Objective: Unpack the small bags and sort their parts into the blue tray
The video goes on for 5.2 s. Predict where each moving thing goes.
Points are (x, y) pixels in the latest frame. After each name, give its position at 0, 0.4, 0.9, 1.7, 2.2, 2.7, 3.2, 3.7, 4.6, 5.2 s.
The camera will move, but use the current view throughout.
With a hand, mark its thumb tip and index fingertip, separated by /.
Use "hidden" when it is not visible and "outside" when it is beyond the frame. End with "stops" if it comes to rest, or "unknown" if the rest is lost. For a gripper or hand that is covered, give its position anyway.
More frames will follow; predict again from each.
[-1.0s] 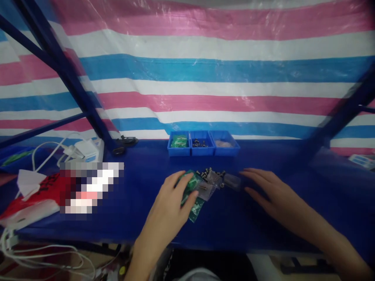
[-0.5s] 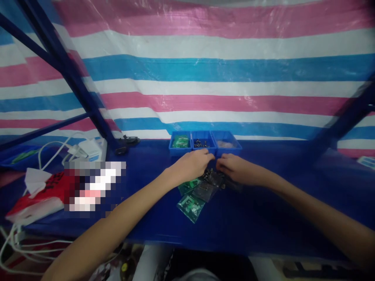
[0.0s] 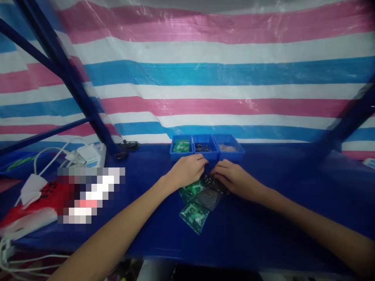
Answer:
left hand: (204, 166)/(208, 164) (208, 168)/(209, 167) (218, 172)/(212, 170) (216, 170)/(209, 172) (212, 164)/(215, 159) (215, 169)/(214, 166) (216, 169)/(211, 170) (215, 169)/(220, 165) (194, 154)/(197, 151) (195, 153)/(199, 153)
right hand: (216, 175)/(211, 178) (218, 170)/(213, 172) (222, 165)/(217, 166) (217, 167)/(213, 169) (223, 162)/(220, 164) (219, 167)/(218, 170) (221, 170)/(213, 165) (221, 166)/(219, 170) (220, 149)/(216, 147) (223, 153)/(218, 151)

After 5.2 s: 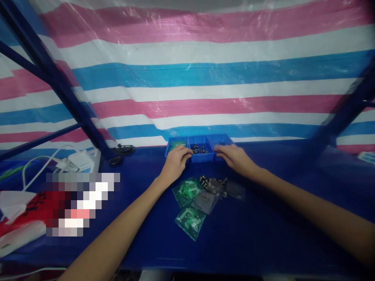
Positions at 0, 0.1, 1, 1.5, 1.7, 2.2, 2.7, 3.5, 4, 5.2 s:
small bag of green parts: (190, 188) (190, 188) (190, 188) (189, 190) (193, 173) (203, 168) (210, 159) (194, 150) (179, 145) (178, 149)
left hand: (190, 155)/(194, 155) (190, 155)/(194, 155) (193, 158)/(195, 155) (200, 186)/(196, 175) (201, 176)/(201, 169) (201, 156)/(206, 160) (208, 173)/(212, 155) (197, 158)/(200, 149) (191, 157)/(192, 152) (206, 180)/(205, 176)
right hand: (218, 153)/(213, 152) (219, 154)/(213, 152) (218, 156)/(214, 152) (205, 179)/(204, 181) (207, 177)/(205, 178) (212, 171)/(207, 170) (209, 166)/(215, 169) (214, 161)/(207, 147) (219, 156)/(214, 154) (208, 176)/(207, 177)

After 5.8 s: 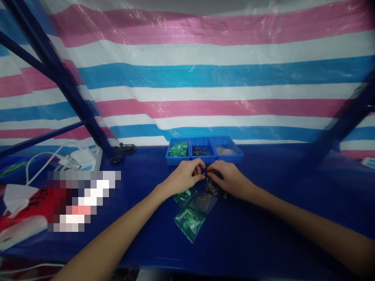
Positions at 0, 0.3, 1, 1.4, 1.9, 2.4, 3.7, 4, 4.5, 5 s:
small black screw: (204, 172) (205, 169) (209, 166) (208, 167) (208, 164) (208, 164) hidden hidden hidden hidden
left hand: (205, 177)/(206, 172) (205, 167)/(206, 166) (208, 168)/(210, 165) (207, 165)/(207, 171) (206, 167)/(212, 164) (208, 169)/(207, 171) (201, 175)/(206, 174) (202, 172)/(206, 173) (210, 170)/(211, 169) (208, 171)/(211, 170)
right hand: (210, 174)/(208, 175) (207, 174)/(207, 172) (210, 166)/(211, 173) (208, 170)/(209, 173) (209, 169)/(211, 175) (212, 165)/(208, 166) (211, 177)/(212, 179) (211, 176)/(209, 179) (209, 171)/(207, 172) (209, 169)/(212, 176)

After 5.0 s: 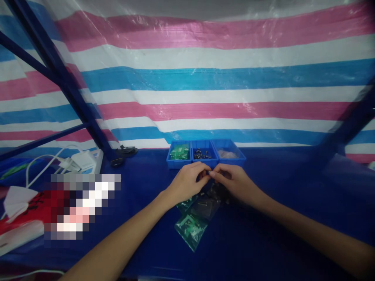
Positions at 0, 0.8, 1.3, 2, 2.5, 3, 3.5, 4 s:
small bag of green parts: (186, 204) (186, 204) (186, 204) (186, 204) (186, 204) (184, 199) (197, 181) (214, 176)
small black screw: (210, 172) (211, 172) (211, 172) (208, 164) hidden hidden hidden hidden
left hand: (210, 176)/(213, 174) (211, 173)/(210, 179) (210, 175)/(211, 174) (205, 166)/(207, 170) (196, 186)/(196, 177) (189, 203)/(185, 186) (203, 173)/(201, 170) (208, 170)/(214, 170)
right hand: (211, 173)/(214, 181) (214, 175)/(212, 175) (213, 173)/(214, 178) (212, 167)/(211, 167) (212, 182)/(209, 181) (207, 199)/(203, 195) (213, 187)/(205, 175) (219, 175)/(215, 173)

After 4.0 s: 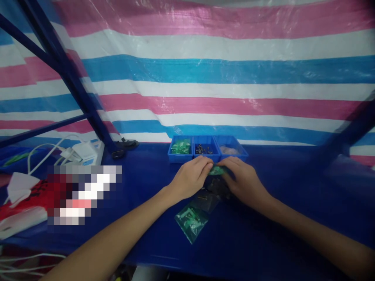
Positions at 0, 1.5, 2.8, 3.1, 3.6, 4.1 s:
small bag of green parts: (216, 170) (214, 162) (183, 146) stops
small black screw: hidden hidden (194, 178) (194, 178) (194, 174) (201, 168)
left hand: (210, 165)/(215, 165) (210, 166)/(212, 162) (184, 149)/(185, 147) (191, 156)/(192, 154) (194, 178)/(201, 178) (200, 175)/(206, 171)
right hand: (221, 170)/(216, 168) (221, 164)/(217, 162) (219, 172)/(214, 173) (218, 174)/(212, 176) (217, 177)/(211, 179) (217, 177)/(210, 177)

